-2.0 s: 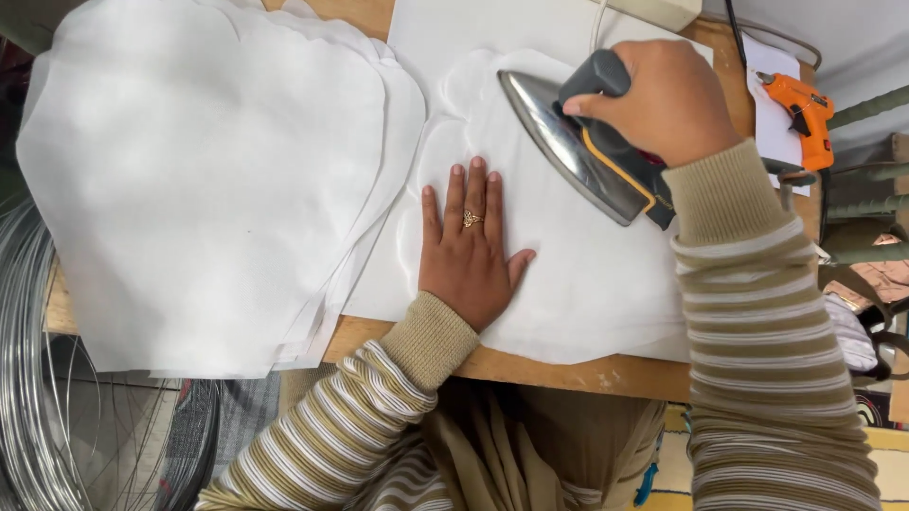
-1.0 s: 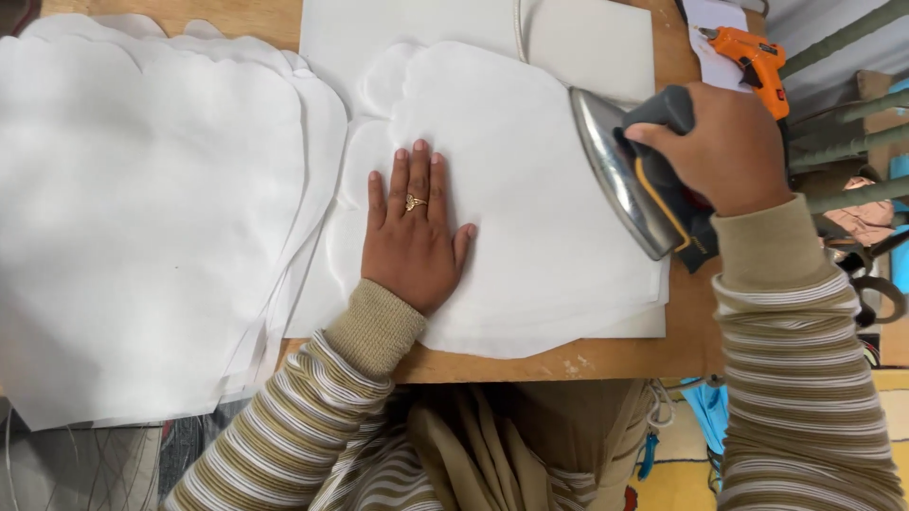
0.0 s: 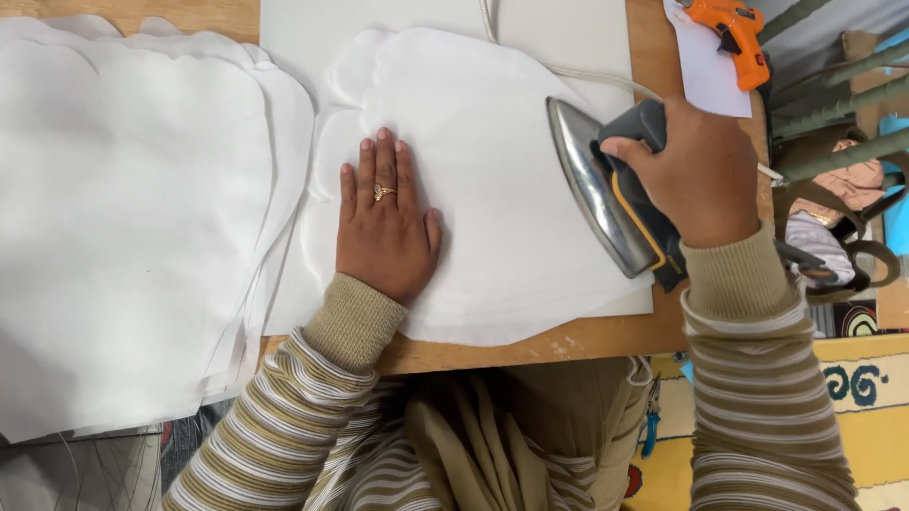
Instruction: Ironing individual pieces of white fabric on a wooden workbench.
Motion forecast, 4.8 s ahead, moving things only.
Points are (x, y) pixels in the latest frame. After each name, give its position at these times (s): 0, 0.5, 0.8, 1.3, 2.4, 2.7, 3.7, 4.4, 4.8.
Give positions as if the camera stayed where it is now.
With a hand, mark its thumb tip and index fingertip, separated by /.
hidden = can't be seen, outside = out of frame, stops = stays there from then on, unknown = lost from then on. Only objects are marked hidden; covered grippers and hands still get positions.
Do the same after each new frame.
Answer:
steel clothes iron with grey handle: (618, 187) (737, 178) (804, 182) (816, 184) (867, 205) (840, 208) (505, 218) (510, 259) (540, 292)
white petal-shaped fabric piece: (486, 189) (486, 189) (486, 189) (494, 185) (543, 175) (559, 172) (502, 180) stops
left hand: (432, 212)/(399, 142) (533, 243)/(535, 223) (554, 253)/(565, 252) (552, 244)/(557, 248) unknown
right hand: (606, 140)/(672, 157) (748, 125)/(796, 132) (844, 123)/(898, 118) (867, 136)/outside outside/(905, 175) (899, 161)/(879, 191) (488, 222)/(543, 194) (512, 297)/(540, 261) (549, 342)/(571, 308)

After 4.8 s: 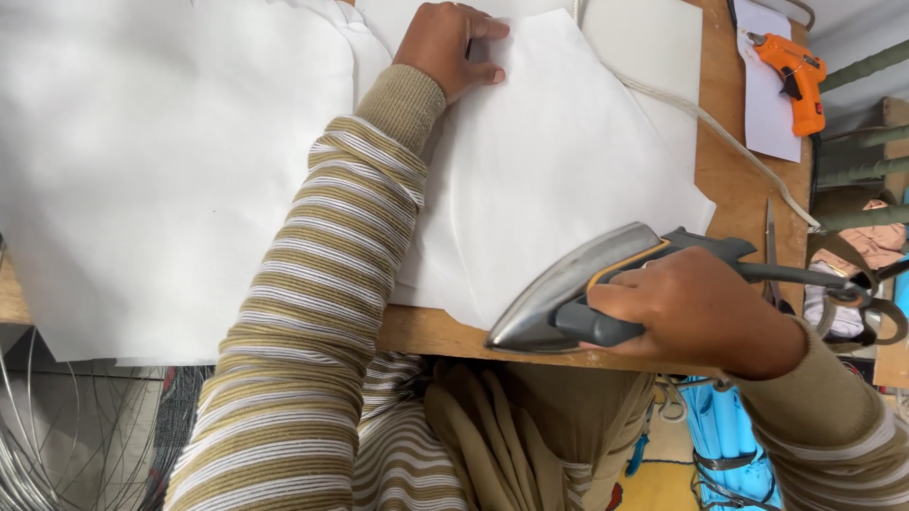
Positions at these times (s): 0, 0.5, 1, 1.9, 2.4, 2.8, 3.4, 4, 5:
steel clothes iron with grey handle: (589, 294) (590, 193) (595, 246) (567, 170) (551, 224) (550, 176) (545, 276) (719, 200) (553, 139)
white petal-shaped fabric piece: (561, 185) (561, 185) (561, 185) (561, 185) (561, 185) (561, 185) (561, 185) (565, 191) (546, 225)
left hand: (502, 81)/(505, 29) (500, 83)/(503, 30) (500, 85)/(503, 33) (492, 58)/(493, 2) (495, 75)/(494, 13) (497, 79)/(493, 15) (493, 79)/(492, 20) (534, 270)/(524, 184) (512, 300)/(483, 221)
right hand: (592, 345)/(619, 314) (580, 200)/(651, 179) (597, 275)/(622, 254) (545, 151)/(620, 147) (557, 239)/(607, 220) (532, 164)/(608, 158) (544, 311)/(590, 290) (724, 182)/(773, 186) (530, 105)/(597, 102)

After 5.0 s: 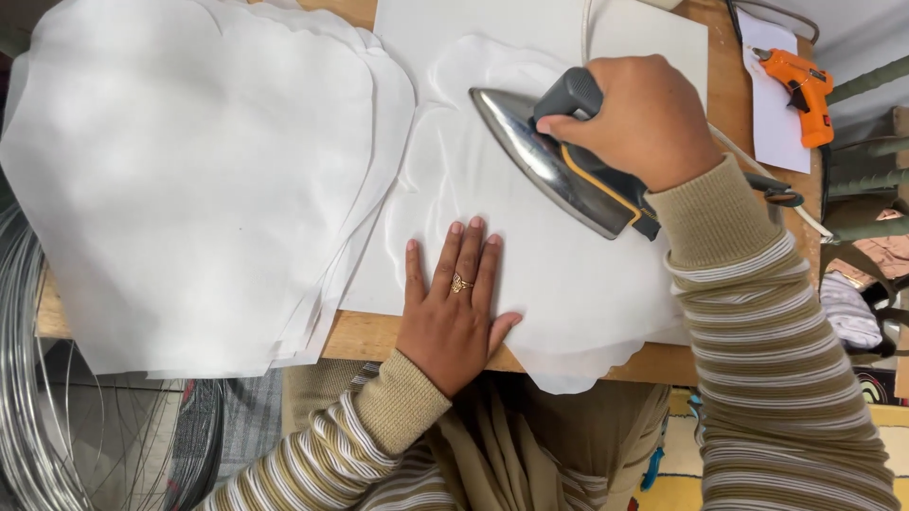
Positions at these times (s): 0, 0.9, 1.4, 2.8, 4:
steel clothes iron with grey handle: (564, 156) (553, 179) (596, 162) (690, 196) (684, 205)
white petal-shaped fabric piece: (561, 241) (561, 241) (561, 241) (561, 241) (567, 224)
left hand: (526, 313)/(497, 236) (529, 314)/(486, 250) (528, 314)/(492, 236) (530, 311)/(500, 231) (509, 138)/(469, 79)
right hand: (541, 124)/(607, 121) (527, 153)/(600, 147) (580, 124)/(653, 131) (681, 156)/(724, 171) (683, 154)/(721, 174)

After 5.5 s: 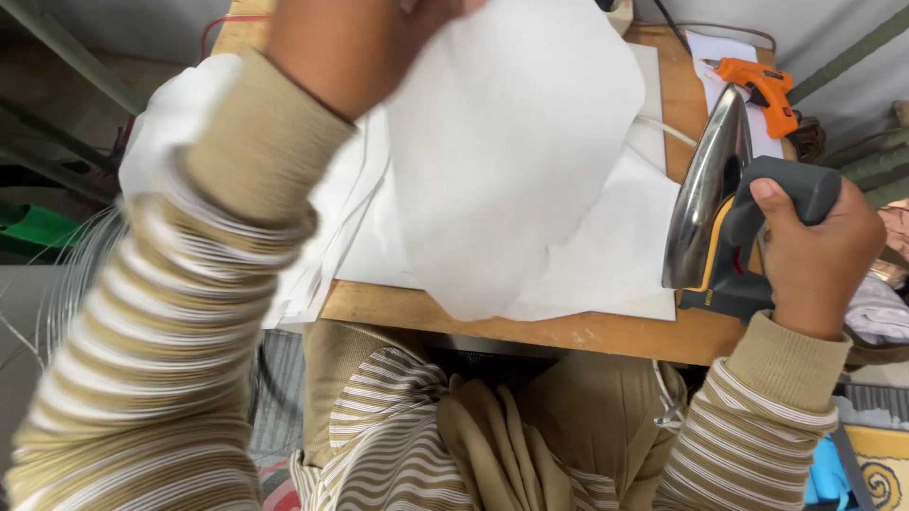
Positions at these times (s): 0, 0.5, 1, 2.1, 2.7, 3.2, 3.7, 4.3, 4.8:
steel clothes iron with grey handle: (729, 213) (717, 212) (715, 212) (621, 188) (537, 193) (552, 155) (549, 150) (583, 153) (630, 167)
right hand: (761, 185)/(790, 193) (740, 182)/(773, 197) (740, 182)/(764, 190) (611, 153)/(636, 142) (516, 162)/(573, 160) (529, 114)/(580, 113) (530, 111)/(579, 112) (569, 116)/(623, 119) (616, 127)/(656, 139)

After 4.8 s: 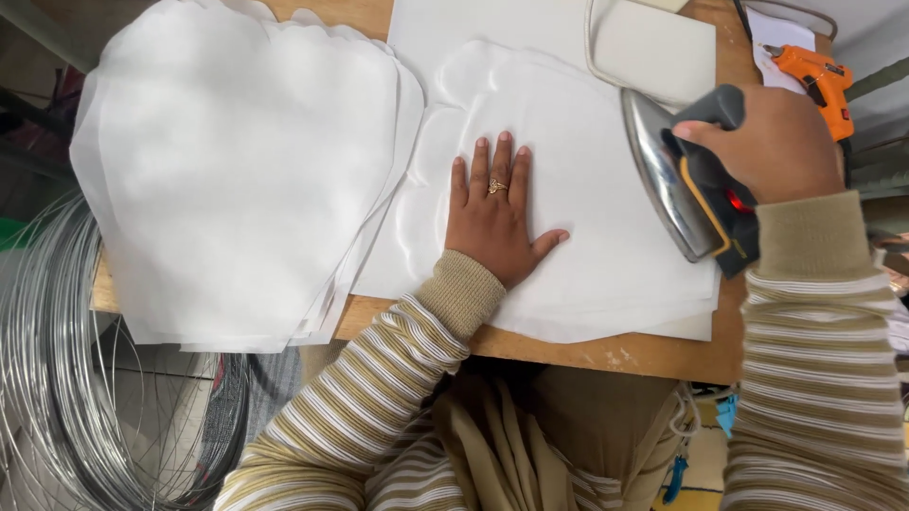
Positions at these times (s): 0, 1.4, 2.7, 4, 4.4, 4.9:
steel clothes iron with grey handle: (689, 175) (559, 198) (548, 240) (531, 264) (610, 305) (612, 157)
left hand: (569, 231)/(523, 148) (484, 276)/(479, 244) (441, 168)/(448, 148) (499, 137)/(522, 110) (477, 120)/(507, 82) (490, 169)/(484, 66)
right hand: (682, 127)/(724, 146) (539, 163)/(610, 161) (531, 240)/(596, 222) (528, 295)/(572, 263) (616, 324)/(615, 294) (595, 114)/(655, 122)

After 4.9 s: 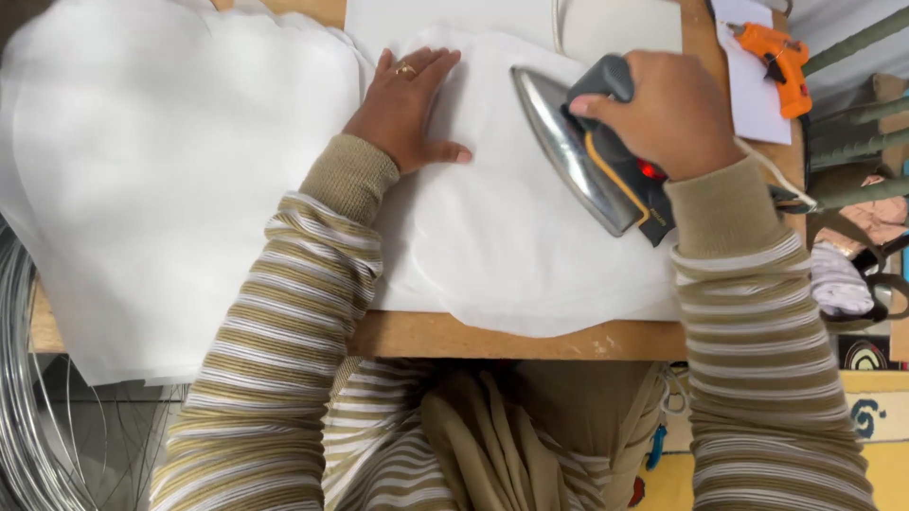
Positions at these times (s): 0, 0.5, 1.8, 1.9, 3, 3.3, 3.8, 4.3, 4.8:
steel clothes iron with grey handle: (592, 146) (684, 221) (846, 257) (846, 255) (845, 255) (848, 255) (848, 254) (783, 247) (604, 248)
white petal-shaped fabric piece: (537, 185) (537, 185) (537, 185) (537, 185) (536, 185) (535, 183) (540, 187) (523, 177) (499, 179)
left hand: (468, 163)/(455, 54) (468, 159)/(461, 69) (563, 264)/(558, 246) (583, 262)/(582, 242) (640, 275)/(648, 259) (631, 259)/(652, 252) (593, 249)/(599, 251) (495, 244)/(507, 242) (434, 260)/(437, 253)
right hand: (573, 102)/(633, 109) (678, 179)/(710, 195) (888, 215)/(902, 216) (894, 214)/outside (901, 226)/outside (900, 224)/outside (904, 220)/outside (800, 216)/(830, 204) (604, 221)/(639, 214)

